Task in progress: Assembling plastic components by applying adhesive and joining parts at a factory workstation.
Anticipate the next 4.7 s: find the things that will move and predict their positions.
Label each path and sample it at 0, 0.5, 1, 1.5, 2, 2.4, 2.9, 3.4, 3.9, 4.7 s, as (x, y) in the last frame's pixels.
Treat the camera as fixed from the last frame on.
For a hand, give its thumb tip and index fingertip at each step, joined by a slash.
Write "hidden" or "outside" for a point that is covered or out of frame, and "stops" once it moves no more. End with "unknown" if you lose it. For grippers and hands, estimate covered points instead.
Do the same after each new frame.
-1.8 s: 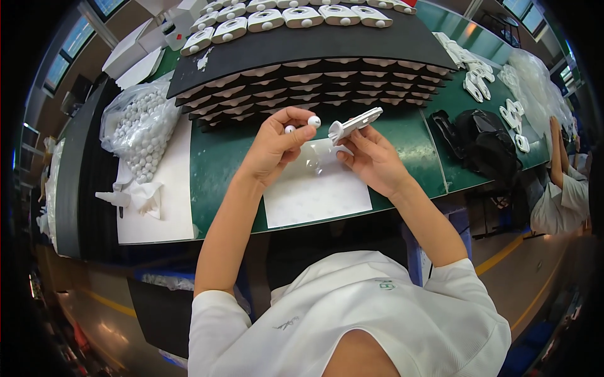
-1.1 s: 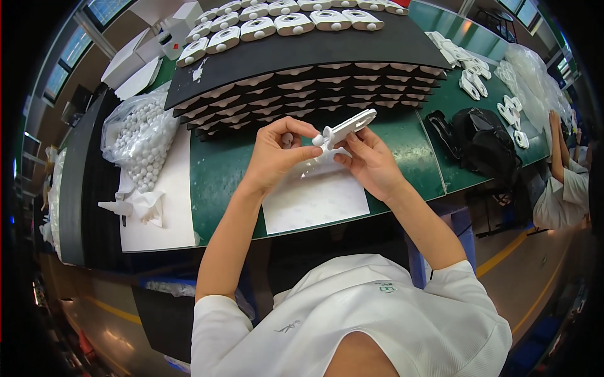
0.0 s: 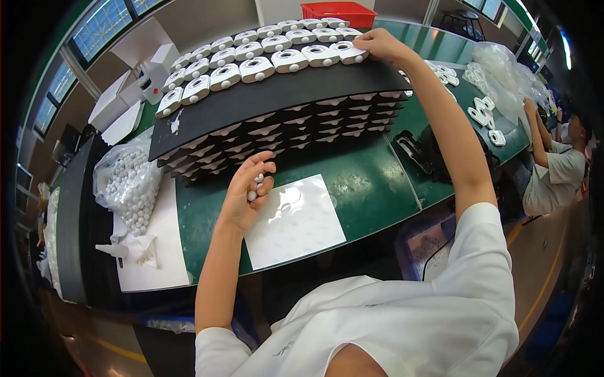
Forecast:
white plastic housing: hidden hidden (440, 88) (429, 95) (299, 187) (293, 191) (288, 195) (320, 158) (305, 166) (306, 159)
small white ball: (260, 179) (258, 172) (257, 164) (263, 157) (261, 152) (258, 153) (262, 156) (288, 174) (291, 187) (314, 196)
left hand: (261, 161)/(269, 156) (256, 161)/(265, 158) (249, 155)/(265, 154) (261, 160)/(263, 151) (258, 156)/(264, 143) (253, 155)/(265, 147) (260, 160)/(267, 147) (291, 182)/(287, 169) (299, 191)/(293, 175) (294, 184)/(279, 156)
right hand: (354, 41)/(356, 43) (396, 86)/(401, 84) (418, 106)/(418, 102) (435, 95)/(438, 91) (317, 186)/(311, 181) (306, 191)/(303, 186) (303, 193)/(299, 188) (326, 163)/(315, 155) (318, 171)/(307, 167) (325, 163)/(315, 168)

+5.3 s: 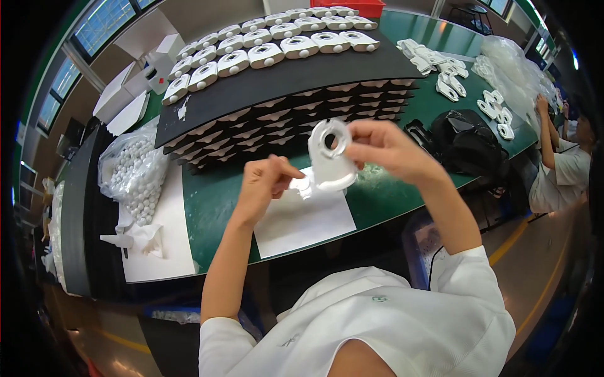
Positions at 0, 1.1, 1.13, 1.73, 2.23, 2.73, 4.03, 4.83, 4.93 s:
white plastic housing: (331, 156) (375, 39) (374, 40) (380, 41) stops
white plastic housing: hidden hidden hidden hidden (437, 74) (383, 168) (302, 180) (331, 146) (331, 146)
small white ball: (343, 191) hidden hidden (391, 47) stops
small white ball: hidden hidden hidden (266, 165) (258, 158) (270, 143) (271, 142) (297, 164) (300, 165)
left hand: (282, 157)/(295, 180) (266, 151)/(273, 143) (266, 151)/(272, 143) (266, 167)/(266, 141) (250, 145)/(268, 146) (266, 145)/(270, 142) (267, 145)/(271, 138) (299, 171)/(292, 159) (301, 172)/(294, 162)
right hand: (348, 151)/(333, 145) (361, 42)/(364, 33) (360, 42)/(364, 34) (401, 87)/(396, 81) (439, 72)/(443, 74) (389, 174)/(385, 156) (314, 181)/(311, 176) (334, 151)/(323, 145) (334, 152)/(323, 146)

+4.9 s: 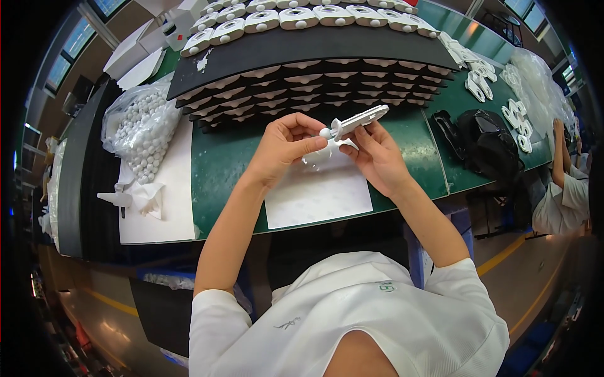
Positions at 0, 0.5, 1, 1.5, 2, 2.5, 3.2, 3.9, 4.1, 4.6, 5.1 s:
white plastic housing: (361, 120) (345, 115) (190, 72) stops
white plastic housing: hidden hidden hidden hidden hidden hidden (424, 36) (424, 36) (424, 36) (417, 33) (446, 22)
small white ball: (326, 134) (324, 146) (190, 84) (181, 86) stops
small white ball: hidden hidden (285, 139) (285, 130) (280, 124) (265, 126) (217, 153) (228, 162) (228, 157) (237, 149) (249, 135)
bunch of white plastic housings: (513, 113) (513, 113) (513, 113) (513, 113) (513, 113) (492, 98) (479, 91) (479, 91) (479, 91) hidden hidden
small stack of white plastic housings: (524, 143) (524, 143) (524, 143) (524, 143) (524, 143) (524, 143) (515, 94) (482, 50) hidden hidden hidden
left hand: (326, 141)/(319, 130) (335, 154)/(316, 139) (277, 98)/(299, 108) (283, 127)/(290, 108) (278, 119)/(281, 106) (263, 121)/(264, 112) (215, 142)/(214, 145) (225, 157)/(224, 157) (225, 151)/(224, 155) (233, 146)/(234, 149) (238, 120)/(251, 138)
right hand: (362, 126)/(351, 119) (350, 123)/(342, 115) (193, 54)/(199, 49) (215, 47)/(225, 32) (513, 105)/(532, 103) (478, 83)/(488, 80) (498, 91)/(508, 97) (455, 48)/(460, 46) (455, 59)/(452, 51) (413, 36)/(417, 28) (442, 22)/(454, 25)

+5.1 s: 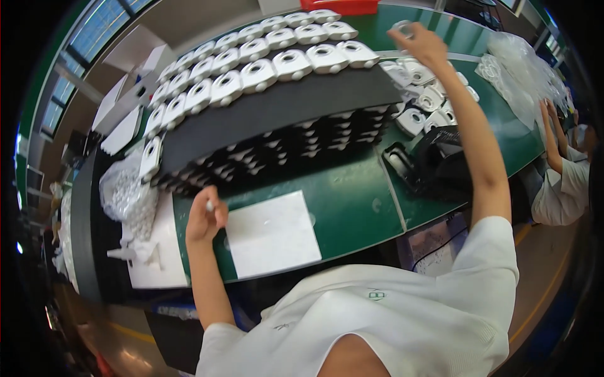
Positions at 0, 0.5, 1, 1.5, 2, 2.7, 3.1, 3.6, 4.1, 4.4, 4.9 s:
white plastic housing: (403, 30) (361, 174) (283, 200) (280, 200) (285, 195) (302, 177) (295, 185) (184, 160) (171, 144) stops
small white ball: (210, 205) (228, 190) (233, 181) (230, 181) (240, 188) (263, 203) (266, 205) (195, 203) (180, 178) (173, 165) (173, 165)
left hand: (198, 197)/(213, 206) (226, 188)/(232, 177) (230, 181)/(240, 167) (230, 182)/(236, 168) (241, 193)/(242, 173) (262, 207)/(263, 194) (265, 204)/(264, 201) (214, 200)/(233, 206) (169, 190)/(199, 199) (115, 193)/(117, 185) (135, 165)/(128, 163)
right hand: (393, 35)/(410, 33) (356, 178)/(359, 165) (289, 210)/(285, 203) (283, 209)/(281, 202) (287, 205)/(282, 197) (302, 186)/(294, 177) (298, 189)/(290, 178) (200, 160)/(198, 137) (174, 135)/(189, 126) (229, 124)/(237, 105) (457, 94)/(458, 89)

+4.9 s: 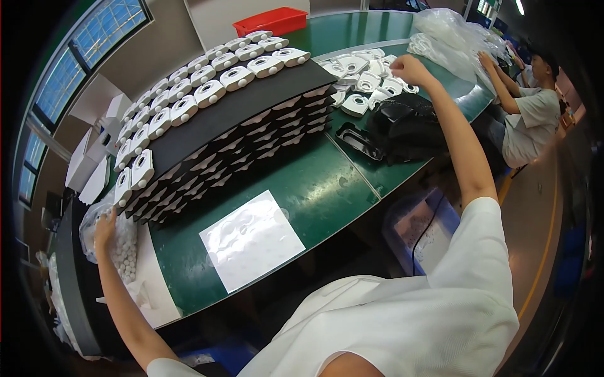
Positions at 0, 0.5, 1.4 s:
white plastic housing: (378, 98) (371, 96) (241, 202)
left hand: (109, 213)/(103, 214) (110, 212)/(105, 216) (99, 213)/(101, 194)
right hand: (390, 69)/(390, 66) (369, 102)/(372, 85) (274, 190)/(269, 180)

